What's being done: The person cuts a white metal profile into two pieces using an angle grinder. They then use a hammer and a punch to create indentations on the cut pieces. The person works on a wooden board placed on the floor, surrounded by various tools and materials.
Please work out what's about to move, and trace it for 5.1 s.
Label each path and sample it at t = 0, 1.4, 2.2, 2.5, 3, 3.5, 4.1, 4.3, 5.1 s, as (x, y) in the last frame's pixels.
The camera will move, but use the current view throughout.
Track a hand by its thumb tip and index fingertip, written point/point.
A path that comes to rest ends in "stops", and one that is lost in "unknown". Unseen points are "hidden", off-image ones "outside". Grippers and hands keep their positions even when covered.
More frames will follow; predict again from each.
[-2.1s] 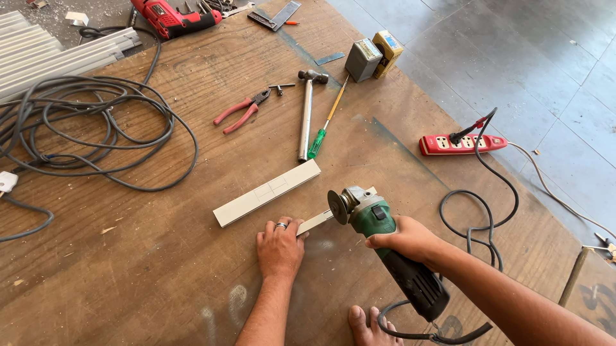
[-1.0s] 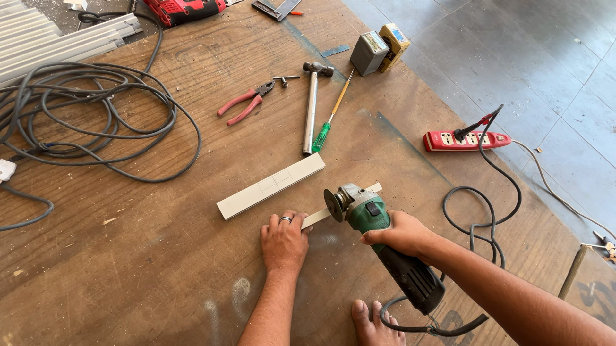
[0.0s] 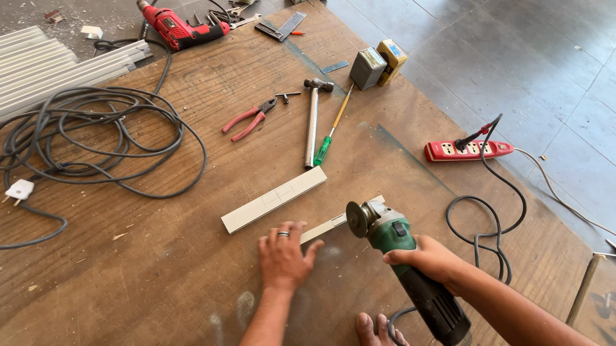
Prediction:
green and black angle grinder: (406, 264) (367, 228) (364, 227) (366, 232) (365, 229) (357, 230) (354, 232) (355, 231) (360, 239)
short white metal profile: (274, 200) (305, 204) stops
left hand: (319, 243)/(299, 223) (281, 221)/(279, 209) (279, 221)/(280, 210) (279, 219)/(280, 209) (283, 218)/(282, 207) stops
right hand: (388, 259)/(393, 259) (347, 226)/(359, 222) (343, 224)/(360, 219) (346, 230)/(359, 225) (345, 222)/(355, 222) (335, 227)/(349, 223) (333, 229)/(349, 225) (333, 228)/(349, 225) (340, 236)/(352, 231)

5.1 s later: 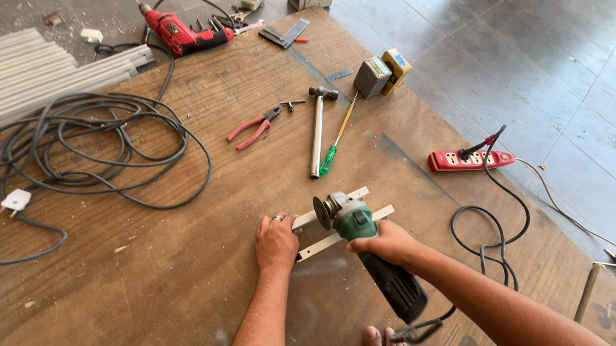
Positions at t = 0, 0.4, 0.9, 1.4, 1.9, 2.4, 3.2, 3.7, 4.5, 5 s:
green and black angle grinder: (372, 252) (414, 263) (431, 271) (425, 250) (418, 226) (428, 227) stops
short white metal profile: (339, 237) (339, 237) (339, 237) (339, 237) (346, 224) (318, 215) (311, 228) stops
short white metal profile: (314, 215) (326, 210) (328, 212) (328, 212) (335, 202) (319, 207) (308, 219) (318, 220) stops
green-handled screwdriver (punch): (338, 138) (338, 138) (338, 138) (338, 138) (338, 138) (338, 138) (342, 136) (341, 176) (330, 194) (316, 177)
left hand: (294, 228)/(295, 218) (301, 232)/(293, 210) (450, 309)/(416, 284) (454, 290)/(411, 250) (327, 243)/(302, 197) (275, 238)/(285, 209) (268, 254)/(277, 213) (350, 203)/(330, 153) (360, 180)/(350, 150) (341, 164)/(326, 135)
right hand: (353, 249)/(363, 244) (431, 223)/(400, 248) (447, 253)/(419, 253) (420, 249)/(421, 247) (415, 224)/(423, 225) (427, 226)/(442, 228) (343, 157)/(331, 148) (351, 186)/(347, 164) (350, 163)/(346, 154) (313, 145)/(324, 152)

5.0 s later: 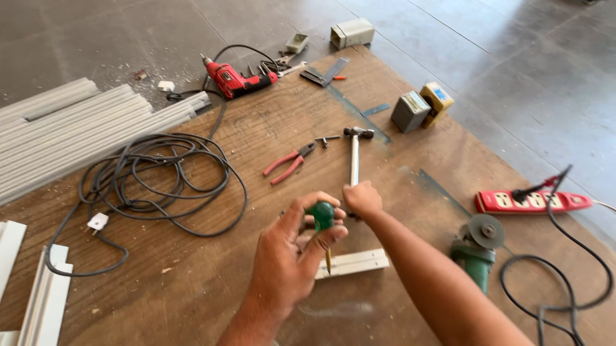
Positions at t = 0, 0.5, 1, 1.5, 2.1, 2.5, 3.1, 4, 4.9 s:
green-handled screwdriver (punch): (325, 235) (336, 253) (339, 253) (354, 245) (357, 245) (353, 251) (352, 253) (347, 250) (346, 245)
ball-peen hammer with metal handle: (355, 165) (411, 202) (399, 242) (452, 228) (512, 203) (479, 207) (492, 176) (463, 249) (459, 235)
left hand: (344, 228)/(333, 198) (358, 243)/(348, 217) (365, 242)/(354, 216) (384, 249)/(373, 229) (384, 249)/(371, 230) (378, 250)/(367, 234) (379, 258)/(368, 237) (370, 244)/(360, 231) (372, 244)/(363, 230)
right hand: (347, 185)/(359, 192) (434, 258)/(416, 242) (400, 283)/(401, 280) (458, 274)/(462, 271) (513, 263)/(530, 255) (495, 264)/(507, 252) (473, 247)/(488, 244) (469, 285)/(491, 282) (463, 273)/(486, 272)

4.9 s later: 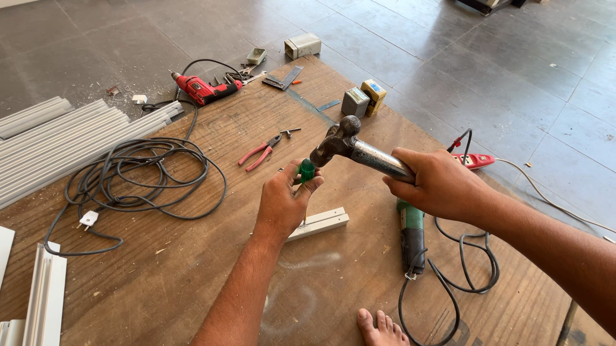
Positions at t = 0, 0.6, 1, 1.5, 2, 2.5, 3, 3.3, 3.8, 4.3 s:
short white metal profile: (306, 229) (306, 229) (306, 229) (306, 229) (306, 229) (306, 229) (312, 238) (317, 246) stops
green-handled screwdriver (punch): (306, 185) (307, 185) (307, 185) (309, 185) (309, 186) (281, 197) (265, 267) (271, 273) (294, 219) (298, 201)
ball-peen hammer with metal handle: (380, 161) (379, 162) (381, 161) (380, 162) (380, 161) (371, 167) (374, 219) (375, 217) (377, 214) (385, 211)
left hand: (323, 178)/(317, 172) (325, 179)/(317, 174) (325, 179)/(318, 173) (325, 179)/(320, 171) (324, 181)/(320, 177) (293, 194)/(286, 191) (285, 254)/(282, 237) (285, 259)/(286, 249) (301, 218)/(295, 210) (305, 194)/(308, 172)
right hand: (383, 181)/(399, 181) (383, 183)/(397, 182) (384, 182)/(398, 181) (384, 183)/(397, 181) (385, 184)/(399, 182) (376, 192)/(385, 194) (365, 228)/(375, 230) (366, 227)/(376, 230) (370, 227)/(381, 229) (379, 225)/(389, 228)

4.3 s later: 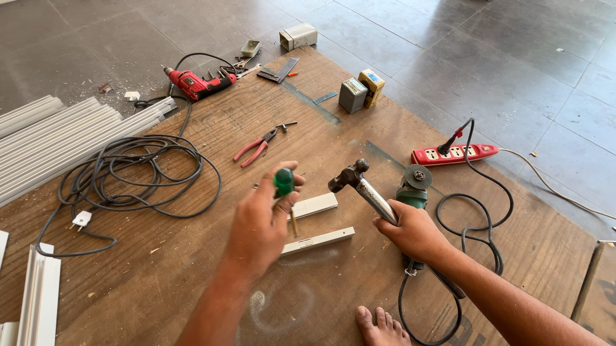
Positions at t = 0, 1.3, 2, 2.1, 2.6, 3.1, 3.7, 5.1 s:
green-handled screwdriver (punch): (288, 199) (301, 204) (310, 205) (306, 206) (295, 212) (304, 198) (296, 199) (301, 203)
ball-peen hammer with metal handle: (381, 207) (382, 209) (381, 172) (383, 171) (391, 173) (354, 131) (363, 137) (364, 160)
left hand: (295, 191)/(298, 168) (311, 200)/(310, 179) (323, 207)/(320, 192) (320, 207)/(318, 192) (304, 203)/(301, 191) (316, 193)/(312, 182) (308, 191)/(303, 176) (313, 200)/(307, 187)
right hand: (375, 221)/(386, 223) (377, 226)/(388, 230) (393, 198)/(402, 191) (400, 195)/(412, 186) (394, 201)/(416, 197) (359, 162)/(372, 157) (360, 169)/(382, 169) (382, 198)/(385, 190)

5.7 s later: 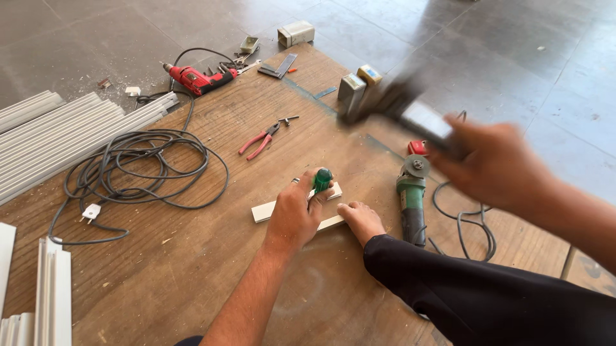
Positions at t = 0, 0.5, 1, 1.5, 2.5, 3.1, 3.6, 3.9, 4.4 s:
short white metal profile: (269, 210) (269, 210) (269, 210) (269, 210) (307, 219) (331, 207) stops
green-handled screwdriver (punch): (321, 188) (316, 183) (314, 182) (271, 166) (263, 229) (297, 164) (319, 180) stops
ball-peen hammer with metal handle: (424, 123) (392, 119) (377, 142) (366, 138) (364, 149) (377, 139) (373, 155) stops
left hand: (331, 188)/(324, 173) (326, 182)/(320, 168) (324, 180)/(318, 168) (287, 160)/(279, 148) (289, 222)/(289, 212) (312, 156)/(300, 152) (334, 172)/(323, 166) (335, 171)/(324, 167) (331, 168)/(321, 167)
right hand: (428, 154)/(432, 139) (394, 147)/(401, 146) (381, 162)/(394, 160) (369, 155)/(382, 154) (366, 167)/(379, 167) (379, 157)/(395, 159) (377, 174)/(389, 174) stops

